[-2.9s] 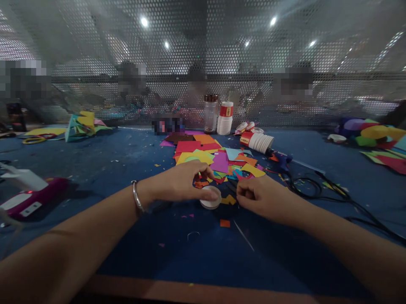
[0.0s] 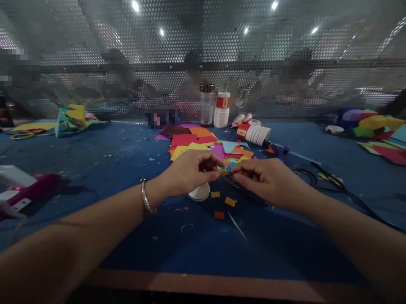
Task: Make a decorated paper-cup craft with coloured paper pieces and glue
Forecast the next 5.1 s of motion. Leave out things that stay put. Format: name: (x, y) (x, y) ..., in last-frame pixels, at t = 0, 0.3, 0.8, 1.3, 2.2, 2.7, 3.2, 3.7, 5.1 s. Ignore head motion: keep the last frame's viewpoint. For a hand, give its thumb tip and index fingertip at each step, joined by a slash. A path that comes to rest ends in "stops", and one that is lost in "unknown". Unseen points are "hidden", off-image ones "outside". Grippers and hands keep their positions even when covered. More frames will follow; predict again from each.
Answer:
purple paper sheet: (218, 151) (218, 151) (218, 151) (218, 151) (218, 151) (215, 154) (217, 155) (211, 135) (211, 145)
dark-handled scissors: hidden hidden hidden hidden (237, 174) (247, 170) (247, 167) stops
small stack of yellow paper pieces: (223, 172) (225, 172) (225, 173) (216, 181) stops
yellow paper offcut with curved edge: (246, 162) (246, 162) (246, 162) (246, 162) (246, 162) (267, 189) stops
left hand: (221, 176)/(223, 170) (225, 176)/(218, 178) (224, 171)/(216, 180) (212, 169)/(209, 176) (179, 150)/(181, 149) (218, 162)/(212, 151) (216, 150)/(213, 144) (200, 129)/(199, 128) (216, 142)/(214, 141)
right hand: (234, 177)/(229, 180) (228, 178)/(225, 182) (230, 177)/(238, 187) (230, 181)/(236, 189) (248, 187)/(255, 189) (249, 168)/(259, 175) (250, 164)/(258, 171) (251, 160)/(253, 161) (238, 161)/(245, 168)

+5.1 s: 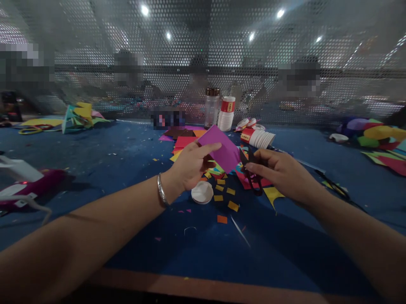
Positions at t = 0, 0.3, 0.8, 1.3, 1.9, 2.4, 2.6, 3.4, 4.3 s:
purple paper sheet: (221, 149) (221, 147) (215, 138) (224, 146) (225, 146) (226, 147) (226, 148) (226, 148) (230, 154)
dark-handled scissors: (250, 171) (255, 167) (254, 158) stops
left hand: (222, 146)/(219, 144) (220, 144)/(224, 146) (222, 144)/(221, 144) (228, 148)/(229, 152) (230, 149)/(226, 151) (231, 150)/(229, 154) (230, 150)/(230, 154) (241, 157)/(237, 155) (233, 149)/(233, 154)
right hand: (243, 165)/(250, 172) (247, 158)/(250, 162) (251, 149)/(257, 163) (242, 160)/(242, 161) (240, 161)/(243, 162) (241, 162)/(247, 163) (241, 161)/(249, 165) (243, 162)/(254, 167) (242, 163)/(249, 167)

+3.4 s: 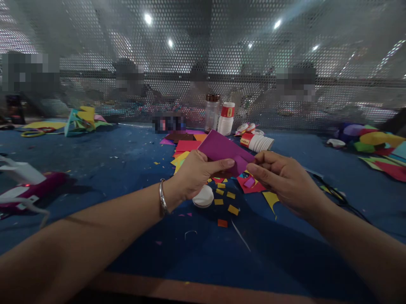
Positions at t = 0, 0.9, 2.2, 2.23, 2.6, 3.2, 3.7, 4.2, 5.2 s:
purple paper sheet: (226, 153) (230, 158) (243, 176) (243, 176) (251, 186) (261, 206) (195, 164) stops
narrow purple paper strip: hidden hidden hidden hidden hidden hidden (191, 149) (210, 157) (249, 184)
dark-handled scissors: (254, 162) (252, 161) (254, 165) (254, 165) (250, 164) (249, 164) (246, 163) (244, 165) (244, 162)
left hand: (240, 162)/(236, 160) (232, 154)/(232, 158) (250, 171)/(246, 169) (251, 171)/(246, 169) (259, 182)/(248, 179) (254, 182)/(246, 184) (194, 157)/(196, 152) (210, 165)/(205, 164) (253, 176)/(245, 181)
right hand: (242, 167)/(253, 172) (242, 167)/(248, 172) (240, 169)/(243, 173) (240, 169)/(243, 173) (239, 170)/(244, 175) (240, 168)/(246, 174) (239, 166)/(246, 170) (238, 166)/(244, 170) (244, 161)/(246, 165)

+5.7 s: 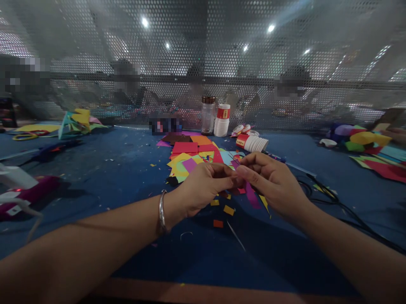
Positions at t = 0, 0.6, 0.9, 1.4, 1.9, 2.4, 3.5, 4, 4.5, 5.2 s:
narrow purple paper strip: (247, 185) (236, 181) (222, 167) (225, 163) (222, 164) (223, 159) (230, 186) (237, 195) (240, 197) (235, 190)
left hand: (249, 182)/(241, 183) (236, 178)/(232, 177) (225, 168)/(223, 166) (224, 165)/(221, 165) (224, 166)/(221, 164) (224, 160)/(215, 160) (243, 192)/(235, 191) (244, 198)/(239, 200) (251, 198)/(243, 200) (245, 196)/(241, 198)
right hand: (233, 167)/(240, 172) (240, 164)/(245, 173) (240, 162)/(246, 169) (237, 166)/(244, 173) (235, 171)/(244, 178) (243, 160)/(249, 170) (232, 172)/(234, 175) (230, 177)/(234, 181) (231, 176)/(232, 181) (234, 173)/(239, 181)

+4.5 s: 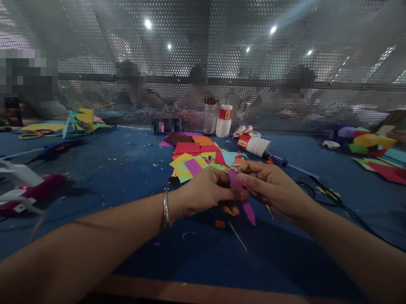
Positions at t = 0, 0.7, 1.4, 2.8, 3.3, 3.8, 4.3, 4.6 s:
narrow purple paper strip: (242, 198) (238, 191) (226, 187) (222, 172) (229, 169) (236, 175) (225, 162) (225, 162)
dark-handled scissors: (237, 170) (241, 169) (242, 168) (241, 169) (246, 162) (247, 163) (251, 161) (247, 163)
left hand: (254, 199)/(246, 200) (247, 197)/(244, 199) (233, 194)/(230, 195) (221, 177)/(213, 183) (232, 176)/(229, 183) (241, 182)/(233, 189) (237, 170)/(237, 169) (242, 171)/(238, 169)
right hand: (234, 176)/(235, 181) (237, 173)/(241, 182) (239, 172)/(245, 182) (238, 176)/(243, 184) (241, 164)/(247, 173) (238, 172)/(244, 168) (241, 170)/(250, 173) (238, 172)/(244, 175)

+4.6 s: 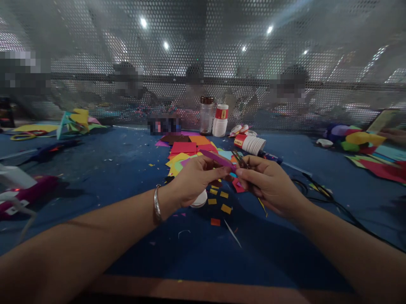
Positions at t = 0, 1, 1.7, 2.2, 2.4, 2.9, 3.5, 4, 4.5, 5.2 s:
narrow purple paper strip: (219, 160) (219, 154) (220, 154) (221, 153) (220, 154) (217, 157) (217, 161) (216, 163) (222, 168) (231, 196)
dark-handled scissors: (241, 161) (238, 166) (238, 165) (238, 165) (238, 165) (238, 164) (239, 162) (236, 163) (238, 162) (245, 190)
yellow paper offcut with curved edge: (261, 203) (261, 203) (261, 203) (261, 203) (261, 203) (261, 203) (261, 203) (261, 203) (261, 203) (245, 170)
left hand: (236, 170)/(233, 168) (228, 172)/(216, 153) (230, 173)/(215, 155) (229, 165)/(220, 151) (225, 155)/(222, 153) (221, 155)/(219, 157) (221, 161)/(217, 162) (227, 166)/(218, 161) (230, 167)/(226, 166) (237, 197)/(232, 192)
right hand: (232, 170)/(239, 174) (228, 171)/(231, 177) (229, 171)/(234, 181) (229, 169)/(234, 179) (230, 169)/(235, 179) (231, 168)/(235, 177) (235, 162)/(239, 175) (230, 165)/(235, 174) (235, 161)/(242, 168) (234, 192)/(240, 192)

